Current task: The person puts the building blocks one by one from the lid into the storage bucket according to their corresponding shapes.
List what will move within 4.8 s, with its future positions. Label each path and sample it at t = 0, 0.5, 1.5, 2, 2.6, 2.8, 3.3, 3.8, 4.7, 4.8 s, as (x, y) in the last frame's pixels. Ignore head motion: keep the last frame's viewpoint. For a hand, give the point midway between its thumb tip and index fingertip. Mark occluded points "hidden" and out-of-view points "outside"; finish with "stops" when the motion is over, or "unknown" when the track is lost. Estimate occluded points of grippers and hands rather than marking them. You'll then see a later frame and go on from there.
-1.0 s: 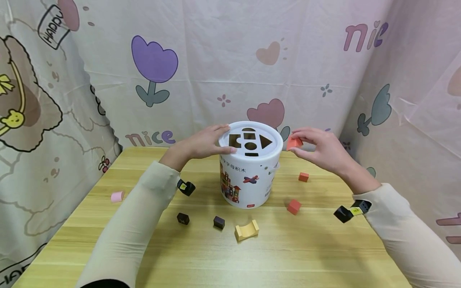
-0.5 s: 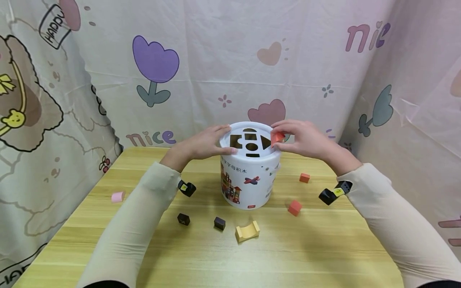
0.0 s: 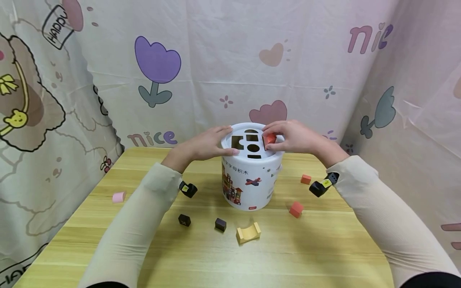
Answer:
small red rectangular block: (306, 179) (306, 179) (306, 179) (306, 179) (306, 179) (306, 179) (306, 179) (304, 180) (302, 159) (302, 156)
right hand: (261, 143) (258, 144) (282, 141) (295, 150) (301, 166) (303, 170) (302, 175) (300, 178) (298, 158) (298, 155)

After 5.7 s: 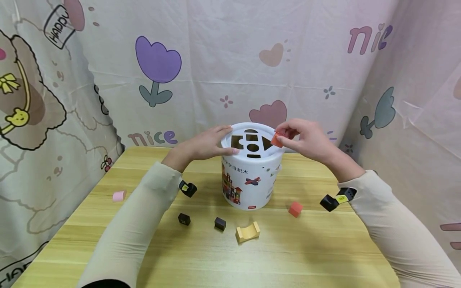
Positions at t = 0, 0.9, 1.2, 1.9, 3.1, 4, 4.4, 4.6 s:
small red rectangular block: (277, 140) (253, 152) (251, 154) hidden hidden hidden hidden hidden
right hand: (275, 137) (247, 152) (246, 153) (263, 151) (289, 192) (290, 210) (288, 212) (288, 214)

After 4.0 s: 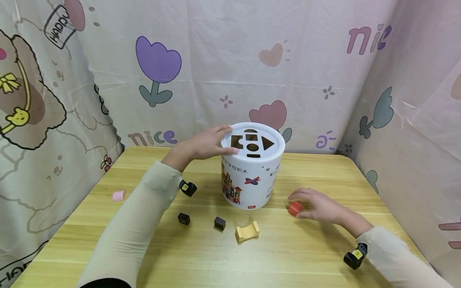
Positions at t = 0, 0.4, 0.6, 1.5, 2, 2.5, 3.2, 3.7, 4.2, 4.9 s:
red cube block: (295, 209) (294, 209) (294, 208) (293, 211) (292, 194) (292, 176) (279, 149) (265, 138) (256, 130) (252, 133)
right hand: (289, 210) (288, 212) (288, 213) (287, 213) (287, 195) (287, 178) (272, 151) (257, 137) (247, 129) (243, 134)

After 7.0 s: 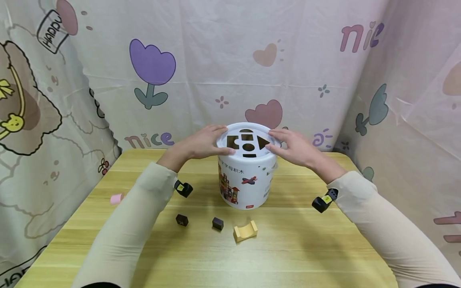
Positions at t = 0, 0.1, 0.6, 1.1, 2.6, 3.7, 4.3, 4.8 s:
left hand: (226, 139) (226, 139) (224, 141) (214, 157) (231, 225) (243, 235) (243, 238) (243, 227)

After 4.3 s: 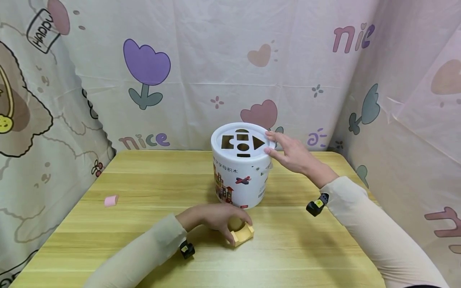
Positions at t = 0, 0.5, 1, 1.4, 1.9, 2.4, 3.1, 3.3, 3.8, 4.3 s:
yellow arch block: (242, 234) (242, 224) (237, 206) (231, 188) (226, 155) (225, 141) (225, 137) (226, 137) (227, 140) hidden
left hand: (239, 238) (239, 226) (235, 209) (230, 190) (228, 157) (227, 141) stops

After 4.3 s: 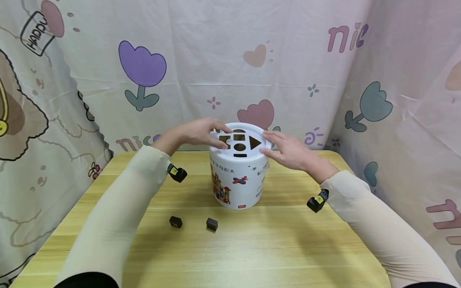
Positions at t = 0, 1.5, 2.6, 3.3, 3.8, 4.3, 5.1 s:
dark brown block: (212, 224) (212, 224) (212, 224) (213, 219) (217, 207) (219, 186) (232, 147)
left hand: (224, 141) (206, 205) (210, 227) (209, 224) (214, 210) (218, 190) (232, 147)

